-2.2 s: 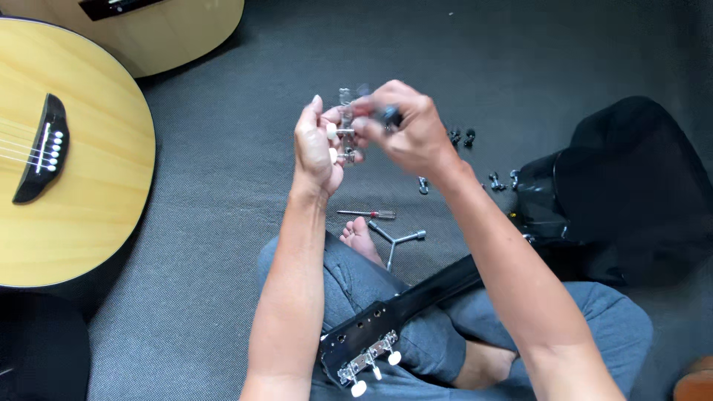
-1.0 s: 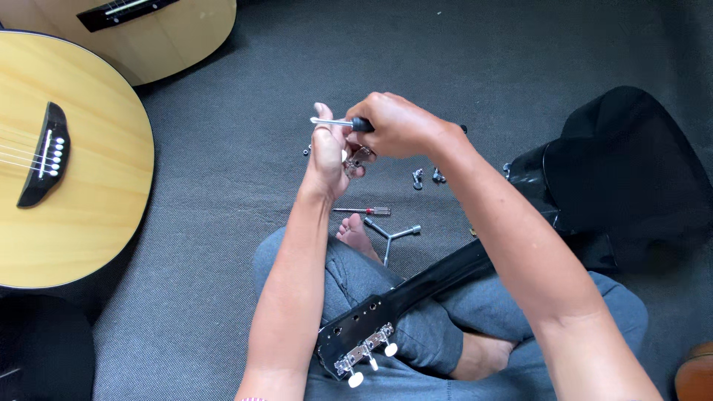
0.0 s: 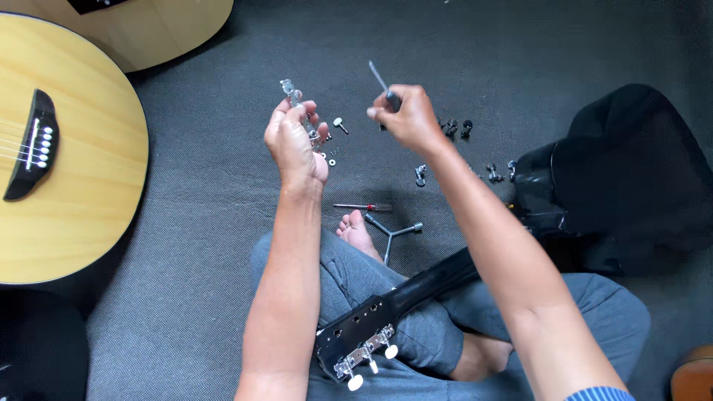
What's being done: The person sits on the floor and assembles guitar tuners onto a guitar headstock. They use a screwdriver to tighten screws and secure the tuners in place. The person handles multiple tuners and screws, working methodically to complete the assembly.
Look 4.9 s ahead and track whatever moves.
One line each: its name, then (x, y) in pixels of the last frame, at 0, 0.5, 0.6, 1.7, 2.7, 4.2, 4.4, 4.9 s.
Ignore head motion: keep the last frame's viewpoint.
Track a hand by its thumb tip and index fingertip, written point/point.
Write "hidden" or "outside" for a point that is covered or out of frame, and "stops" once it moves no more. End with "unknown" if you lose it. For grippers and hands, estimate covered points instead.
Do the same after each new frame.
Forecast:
metal tuner mounting plate: (301, 114) (294, 107) (296, 107) (352, 102) (353, 95) (373, 115) stops
black-handled screwdriver: (389, 95) (353, 114) (352, 113) (400, 127) (407, 165) (400, 171) (398, 173) (392, 163)
left hand: (303, 107)/(300, 95) (293, 97)/(292, 86) (292, 96)/(296, 86) (343, 89)/(368, 74) (364, 94)/(393, 107) (363, 99)/(395, 148) (365, 103)/(392, 152) (361, 104)/(385, 152)
right hand: (373, 111)/(376, 106) (350, 121)/(348, 121) (350, 119)/(348, 118) (373, 137)/(368, 136) (406, 169)/(408, 159) (407, 171)/(382, 164) (404, 174)/(382, 168) (399, 174)/(388, 153)

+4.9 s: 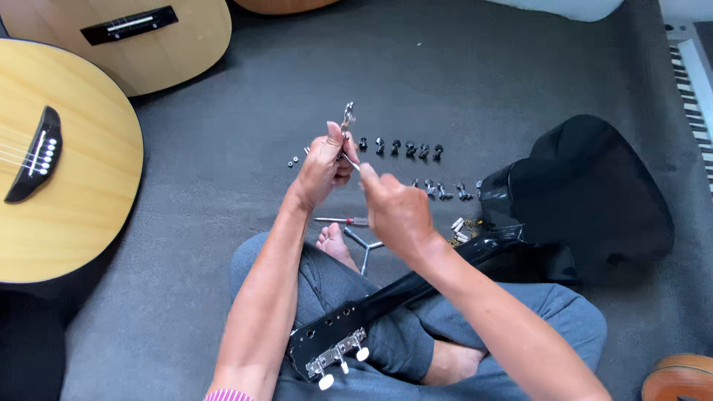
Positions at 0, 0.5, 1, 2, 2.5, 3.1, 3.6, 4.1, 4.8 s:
metal tuner mounting plate: (345, 129) (325, 117) (314, 114) (314, 117) (316, 116) (318, 117) stops
black-handled screwdriver: (363, 173) (353, 148) (347, 140) (346, 143) (347, 141) (347, 143) (348, 141) (348, 143) hidden
left hand: (336, 121)/(359, 163) (312, 111)/(348, 145) (298, 108)/(339, 138) (299, 109)/(337, 136) (302, 108)/(340, 136) (303, 109)/(339, 136) (302, 110)/(344, 135) stops
right hand: (370, 182)/(360, 164) (359, 148)/(372, 152) (352, 150)/(354, 133) (358, 145)/(349, 142) (357, 144)/(350, 138) (351, 152)/(346, 142) (358, 147)/(351, 140) (363, 145)/(351, 138) (351, 144)/(361, 139)

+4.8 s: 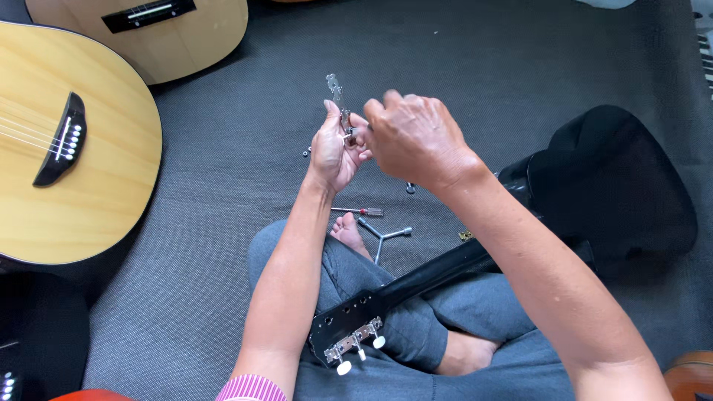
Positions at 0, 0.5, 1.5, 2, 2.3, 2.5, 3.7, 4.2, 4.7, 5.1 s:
metal tuner mounting plate: (341, 108) (345, 110) (348, 115) (351, 129) (352, 127) (350, 129) (347, 117) (350, 119) (355, 119) (358, 116)
black-handled screwdriver: hidden hidden hidden hidden (370, 140) (371, 138) (367, 114) (370, 141) (378, 136) (375, 138)
left hand: (325, 99)/(365, 125) (330, 101)/(368, 127) (335, 104)/(363, 133) (337, 111)/(363, 138) (336, 110)/(364, 134) (334, 109)/(362, 137) (333, 106)/(367, 133) (338, 111)/(365, 126) (343, 109)/(383, 119) (349, 108)/(383, 115)
right hand: (371, 131)/(381, 126) (390, 129)/(390, 134) (370, 127)/(391, 129) unknown

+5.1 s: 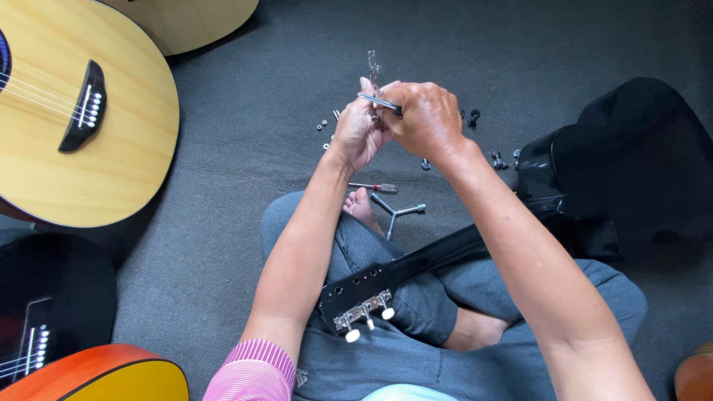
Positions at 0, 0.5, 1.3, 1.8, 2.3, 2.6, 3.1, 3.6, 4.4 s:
metal tuner mounting plate: (374, 86) (377, 83) (275, 75) (266, 78) (282, 67) (292, 64) (318, 69) (327, 74) (287, 69)
black-handled screwdriver: (391, 107) (387, 104) (396, 89) (328, 126) (339, 115) (347, 107) (362, 85) (362, 79) (379, 112)
left hand: (365, 77)/(400, 85) (370, 82)/(401, 91) (257, 74)/(296, 64) (251, 76)/(288, 61) (268, 63)/(312, 47) (280, 58)/(327, 44) (308, 63)/(352, 51) (317, 69)/(357, 58) (271, 67)/(312, 50)
right hand: (382, 108)/(389, 117) (384, 109)/(393, 115) (377, 105)/(377, 106) (330, 133)/(331, 132) (328, 128)/(335, 129) (325, 105)/(329, 109) (342, 99)/(340, 94) (342, 101)/(344, 93) (360, 120)/(364, 120)

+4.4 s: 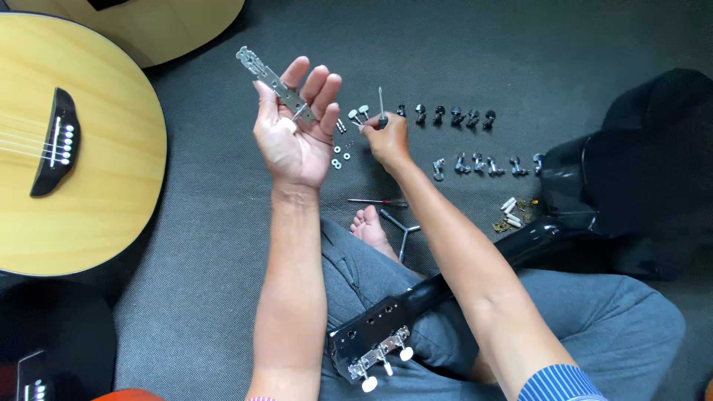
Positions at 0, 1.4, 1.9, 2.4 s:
metal tuner mounting plate: (276, 86) (268, 82) (270, 81) (300, 76)
black-handled screwdriver: (382, 117) (350, 123) (353, 121) (415, 88)
left hand: (258, 85)/(304, 62) (250, 85)/(296, 61) (253, 82)/(299, 61) (281, 73)/(331, 64)
right hand: (362, 126)/(366, 126) (351, 126)/(353, 131) (352, 123)/(350, 128) (383, 79)/(385, 86)

